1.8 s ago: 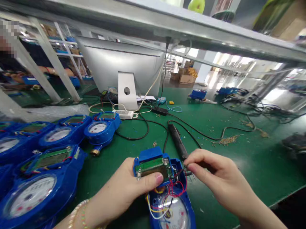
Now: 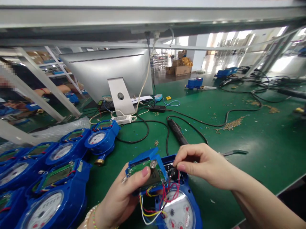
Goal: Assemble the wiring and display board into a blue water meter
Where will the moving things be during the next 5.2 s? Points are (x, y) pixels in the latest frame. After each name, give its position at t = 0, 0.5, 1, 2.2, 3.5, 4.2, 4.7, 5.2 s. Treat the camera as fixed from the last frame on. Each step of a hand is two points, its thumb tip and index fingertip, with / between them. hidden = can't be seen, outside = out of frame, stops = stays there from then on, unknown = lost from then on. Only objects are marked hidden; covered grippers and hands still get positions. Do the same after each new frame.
display circuit board in blue holder: (146, 172) (145, 173) (144, 169) (139, 160) (140, 162) (143, 167) stops
red and black wires: (172, 182) (168, 189) (168, 182) (166, 163) (155, 173) (154, 180) (157, 177) (163, 172)
left hand: (152, 169)/(160, 163) (147, 168)/(162, 165) (146, 163)/(153, 158) (143, 156)/(147, 149) (148, 156)/(152, 166) (149, 159)/(155, 167) (150, 158)/(157, 167) (152, 158)/(158, 167)
right hand: (180, 164)/(178, 170) (159, 170)/(162, 174) (186, 177)/(175, 179) (180, 157)/(174, 158) (169, 172)/(161, 172) (171, 173)/(160, 177) (169, 170)/(162, 174) (166, 171)/(163, 173)

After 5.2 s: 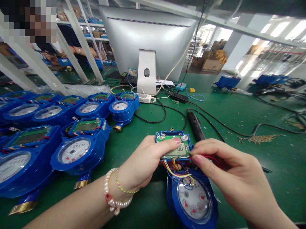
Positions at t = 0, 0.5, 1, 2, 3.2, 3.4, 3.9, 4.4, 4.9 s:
display circuit board in blue holder: (173, 146) (173, 147) (173, 146) (175, 149) (176, 150) (176, 150) (178, 152) (177, 150) (169, 147)
red and black wires: (196, 158) (199, 157) (194, 163) (194, 162) (200, 163) (202, 165) (206, 167) (208, 161) (194, 157)
left hand: (184, 140)/(187, 151) (182, 141)/(185, 148) (184, 142)/(186, 150) (186, 145)/(185, 157) (189, 147)/(192, 154) (188, 147)/(195, 149) (190, 151)/(198, 150) (189, 151)/(194, 150) (181, 146)/(173, 156)
right hand: (201, 158)/(195, 158) (198, 156)/(193, 159) (210, 165)/(192, 158) (212, 162)/(199, 165) (223, 156)/(206, 163) (221, 157)/(210, 168) (214, 159)/(211, 171) (226, 150)/(212, 159) (199, 151)/(208, 153)

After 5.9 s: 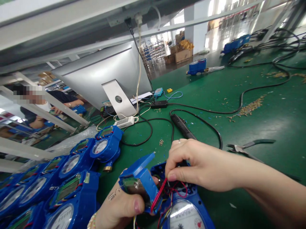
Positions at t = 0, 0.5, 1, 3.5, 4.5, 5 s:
display circuit board in blue holder: (138, 180) (133, 179) (133, 181) outside outside (141, 225)
grey-handled cutting pliers: (247, 149) (247, 149) (247, 149) (205, 224) (199, 219) (199, 215)
red and black wires: (164, 188) (161, 185) (156, 205) (176, 201) (173, 202) (173, 207)
left hand: (142, 205)/(157, 186) (138, 199)/(149, 182) (138, 200)/(145, 179) outside (144, 228)/(157, 228) outside/(159, 218)
right hand: (170, 175)/(170, 181) (176, 169)/(173, 178) (127, 227)/(159, 212) (215, 190)/(198, 181) (217, 208)/(191, 203) (183, 210)/(186, 183)

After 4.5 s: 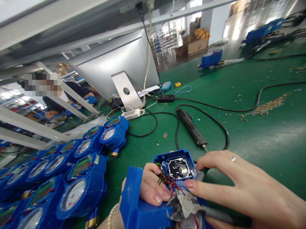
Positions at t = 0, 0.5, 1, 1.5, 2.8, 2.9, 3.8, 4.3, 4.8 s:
display circuit board in blue holder: (141, 205) (142, 201) (140, 200) (139, 198) (141, 200) (141, 200) (136, 193) stops
grey-handled cutting pliers: (196, 205) (197, 204) (193, 205) (192, 200) (242, 214) (247, 215) (196, 216) (189, 207) (187, 202)
red and black wires: (172, 188) (171, 191) (170, 197) (170, 199) (185, 213) (184, 214) (170, 206) (170, 212) (168, 214)
left hand: (144, 205)/(156, 207) (144, 209)/(158, 198) outside/(152, 200) outside/(154, 196) outside/(154, 199) outside/(154, 198) (147, 211)/(149, 186) (144, 212)/(147, 188) (145, 214)/(146, 190)
right hand: (214, 198)/(189, 189) (180, 196)/(186, 172) (210, 206)/(188, 190) (212, 207)/(187, 192) unknown

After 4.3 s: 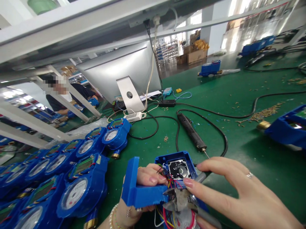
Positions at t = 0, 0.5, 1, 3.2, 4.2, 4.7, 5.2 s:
display circuit board in blue holder: (141, 190) (139, 188) (138, 191) (137, 178) (142, 167) (145, 167) (147, 171)
grey-handled cutting pliers: (189, 200) (188, 195) (187, 197) (185, 197) (258, 164) stops
red and black wires: (171, 207) (169, 208) (170, 207) (171, 213) (173, 187) (176, 190) (183, 194)
left hand: (147, 206)/(151, 184) (148, 208)/(150, 186) (146, 202)/(147, 182) (149, 188)/(150, 172) (151, 166)/(155, 161) (152, 169)/(158, 168) (159, 178)/(161, 183)
right hand: (214, 198)/(188, 183) (210, 194)/(186, 179) (210, 198)/(186, 180) (205, 208)/(183, 192) unknown

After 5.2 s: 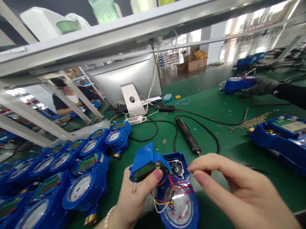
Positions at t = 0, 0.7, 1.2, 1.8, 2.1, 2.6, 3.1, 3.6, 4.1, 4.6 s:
display circuit board in blue holder: (148, 165) (139, 161) (142, 163) (144, 167) (148, 170) (148, 162) (145, 163) (149, 168) stops
red and black wires: (177, 184) (163, 176) (164, 171) (168, 173) (172, 183) (175, 182) (167, 176) (166, 173) (169, 171) (167, 170)
left hand: (158, 171)/(159, 175) (146, 165)/(150, 169) (150, 164)/(156, 155) (147, 164)/(151, 162) (142, 168)/(151, 160) (148, 163)/(156, 165) (152, 164)/(155, 173) (156, 161)/(164, 163) (155, 162)/(163, 157) (155, 160)/(160, 156)
right hand: (201, 168)/(201, 168) (157, 157)/(173, 158) (174, 155)/(172, 167) (171, 153)/(172, 162) (172, 160)/(168, 164) (187, 157)/(176, 159) (181, 177)/(171, 173) (161, 161)/(173, 169) (174, 164)/(176, 174) (174, 160)/(176, 171)

